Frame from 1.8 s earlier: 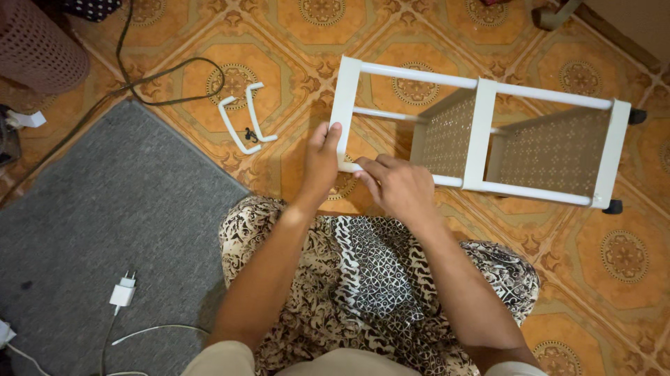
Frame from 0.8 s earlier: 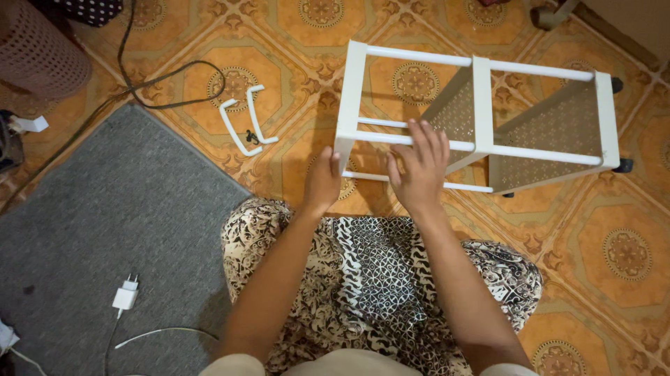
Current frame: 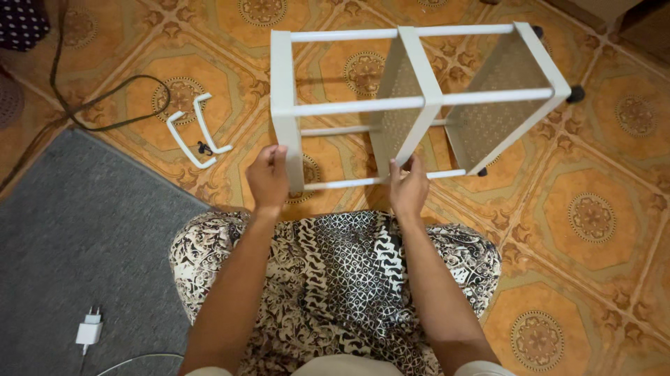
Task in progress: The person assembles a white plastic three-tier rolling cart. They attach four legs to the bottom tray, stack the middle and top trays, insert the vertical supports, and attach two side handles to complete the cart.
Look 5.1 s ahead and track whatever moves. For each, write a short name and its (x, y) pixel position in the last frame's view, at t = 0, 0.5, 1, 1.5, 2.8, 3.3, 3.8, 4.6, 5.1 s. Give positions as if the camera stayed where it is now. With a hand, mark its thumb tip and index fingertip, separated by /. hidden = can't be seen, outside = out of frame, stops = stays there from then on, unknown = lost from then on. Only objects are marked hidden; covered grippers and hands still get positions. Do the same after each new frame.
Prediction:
white three-tier rolling cart: (414, 110) (412, 119) (408, 109) (407, 120) (403, 114) (404, 117) (399, 121) (399, 100) (403, 102)
left hand: (282, 147)/(281, 147) (288, 153)/(280, 139) (295, 155)/(295, 148) (296, 147)/(292, 141) (293, 142)/(300, 151) (295, 141)/(299, 152) (312, 159)/(308, 163) (329, 156)/(324, 155) (330, 162)/(327, 164)
right hand: (392, 161)/(405, 153) (398, 149)/(413, 145) (403, 125)/(416, 125) (402, 131)/(418, 121) (318, 174)/(320, 165) (318, 174)/(323, 160) (374, 157)/(391, 139) (396, 145)/(428, 137) (390, 151)/(424, 141)

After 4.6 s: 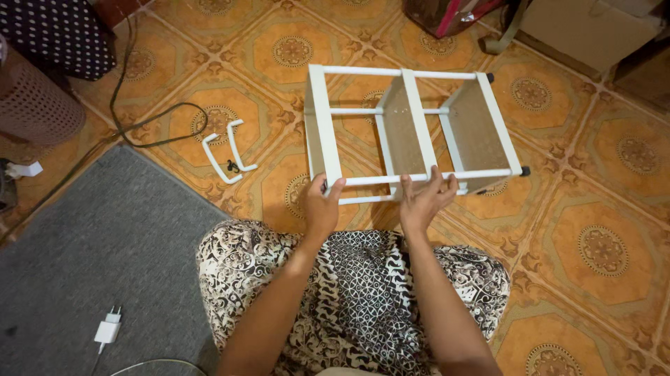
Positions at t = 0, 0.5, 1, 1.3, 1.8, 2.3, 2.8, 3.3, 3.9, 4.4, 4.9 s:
white three-tier rolling cart: (408, 134) (412, 136) (414, 138) (416, 136) (416, 136) (416, 136) (416, 136) (416, 136) (419, 134) (421, 135) (433, 152)
white U-shaped handle: (233, 147) (233, 147) (233, 147) (233, 147) (233, 147) (234, 146) (254, 156) (292, 163) (322, 181) (317, 176) (312, 170)
left hand: (343, 180)/(338, 179) (343, 186)/(340, 189) (328, 189)/(314, 173) (253, 177)/(245, 162) (233, 184)/(225, 170) (248, 180)/(246, 166) (252, 162)/(253, 151) (292, 166)/(292, 158) (327, 187)/(321, 188) (322, 183)/(320, 177) (321, 177)/(320, 179)
right hand: (405, 174)/(435, 168) (400, 179)/(431, 172) (359, 191)/(382, 172) (290, 191)/(298, 165) (254, 181)/(250, 161) (255, 172)/(254, 165) (268, 154)/(268, 142) (354, 171)/(350, 159) (422, 190)/(446, 185) (419, 180)/(431, 181) (434, 154)/(447, 161)

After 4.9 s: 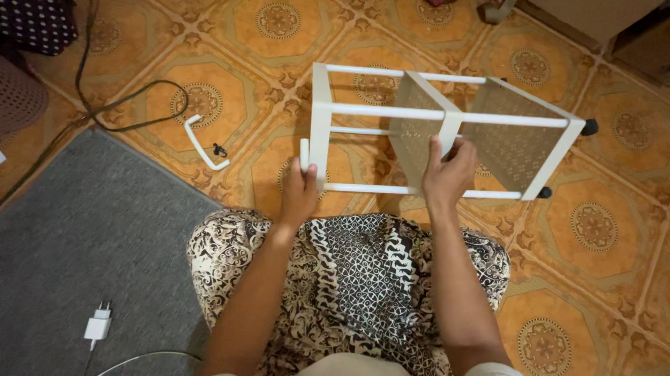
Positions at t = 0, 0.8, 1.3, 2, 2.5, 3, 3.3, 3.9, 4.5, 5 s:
white U-shaped handle: (305, 157) (313, 143) (293, 129) (298, 144) (298, 143) (294, 139) (297, 141) (290, 139) (300, 142) (297, 141)
left hand: (314, 164)/(312, 165) (323, 147)/(325, 147) (301, 130)/(291, 123) (300, 100)/(303, 87) (302, 97)/(305, 84) (301, 96)/(306, 82) (300, 98)/(305, 85) (299, 95)/(307, 82) (305, 98)/(309, 86) (302, 110)/(301, 111)
right hand: (435, 138)/(447, 145) (441, 110)/(457, 109) (385, 120)/(402, 100) (339, 99)/(342, 82) (339, 100)/(342, 84) (339, 100)/(342, 84) (339, 100)/(342, 84) (338, 100)/(340, 86) (337, 100)/(339, 85) (328, 107)/(344, 71)

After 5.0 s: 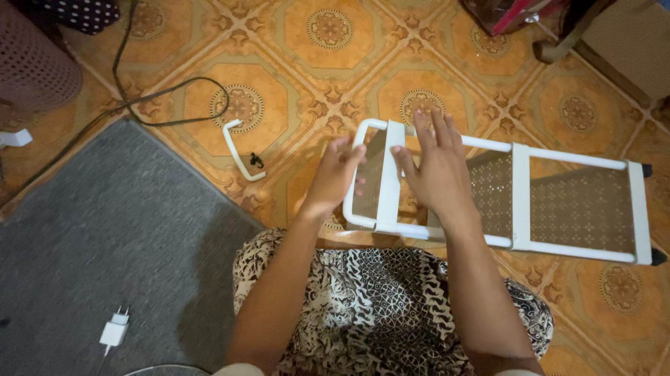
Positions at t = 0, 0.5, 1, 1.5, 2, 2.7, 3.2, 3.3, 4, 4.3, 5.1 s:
white three-tier rolling cart: (508, 195) (500, 197) (499, 202) (502, 204) (504, 203) (495, 182) (496, 170) (495, 164) (477, 164) (474, 163) (481, 173)
white U-shaped handle: (351, 174) (351, 158) (349, 156) (349, 155) (349, 154) (327, 128) (328, 95) (326, 85) (333, 61) (339, 77) (358, 91)
left hand: (364, 145)/(356, 140) (367, 203)/(360, 196) (355, 202)/(369, 209) (357, 200)/(369, 209) (360, 202)/(367, 216) (356, 201)/(352, 204) (359, 176)/(357, 182) (361, 187)/(354, 181) (363, 194)/(352, 177) (366, 188)/(355, 169) (368, 180)/(352, 163)
right hand: (394, 147)/(417, 110) (378, 199)/(386, 166) (377, 199)/(383, 168) (379, 197)/(385, 170) (377, 196)/(384, 168) (467, 223)/(495, 226) (444, 215)/(457, 213) (448, 215)/(458, 214) (440, 222)/(477, 197) (448, 217)/(475, 195) (454, 216)/(482, 200)

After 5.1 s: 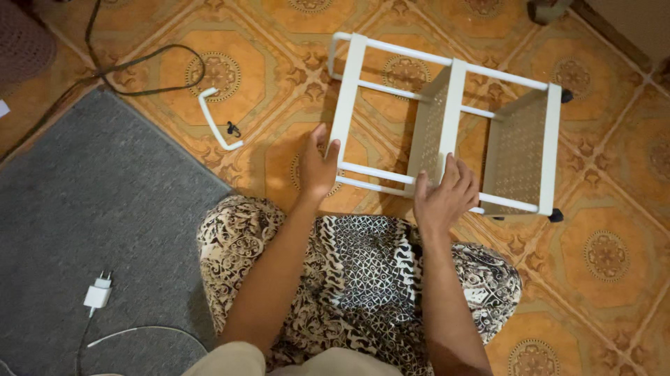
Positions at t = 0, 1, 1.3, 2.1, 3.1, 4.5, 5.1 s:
white three-tier rolling cart: (445, 127) (409, 117) (409, 117) (409, 117) (421, 127) (438, 129) (440, 124)
white U-shaped handle: (332, 54) (316, 51) (316, 51) (316, 51) (323, 46) (336, 35) (338, 27)
white U-shaped handle: (211, 122) (211, 122) (206, 124) (192, 113) (296, 154) (318, 156) (317, 153)
left hand: (337, 139)/(323, 124) (213, 153)/(215, 142) (220, 158)/(222, 145) (202, 131)/(197, 114) (286, 146)/(296, 128) (314, 151)/(329, 138) (315, 153)/(328, 136)
right hand: (423, 175)/(450, 157) (237, 150)/(228, 137) (238, 153)/(229, 144) (232, 124)/(233, 109) (331, 162)/(336, 133) (349, 164)/(357, 133) (349, 161)/(359, 130)

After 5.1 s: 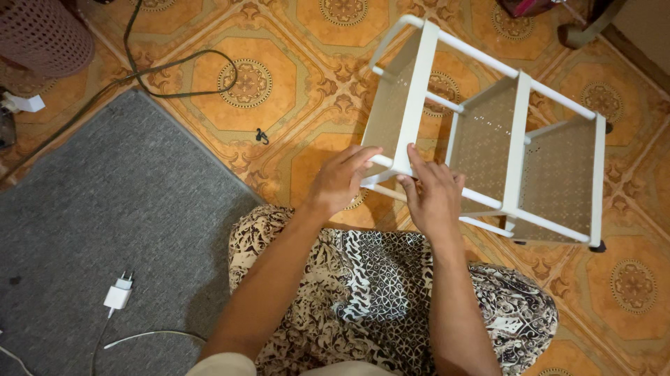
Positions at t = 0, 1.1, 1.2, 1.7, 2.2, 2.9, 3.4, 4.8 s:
white three-tier rolling cart: (499, 146) (508, 147) (509, 148) (507, 148) (523, 161) (515, 174) stops
white U-shaped handle: (388, 40) (363, 75) (359, 80) (342, 99) (347, 136) hidden hidden hidden
white U-shaped handle: (363, 167) (361, 161) (360, 160) (352, 149) (359, 130) (357, 139) (354, 141) (353, 135)
left hand: (362, 167)/(378, 150) (378, 185)/(373, 172) (378, 185)/(371, 175) (375, 172)/(367, 154) (375, 181)/(364, 160) (366, 177)/(364, 164) (361, 177)/(360, 166) (368, 174)/(355, 146)
right hand: (397, 177)/(411, 147) (410, 151)/(416, 127) (410, 148)/(422, 123) (380, 202)/(388, 199) (392, 191)/(397, 189) (397, 189)/(408, 194) (396, 190)/(408, 195) (389, 188)/(399, 195)

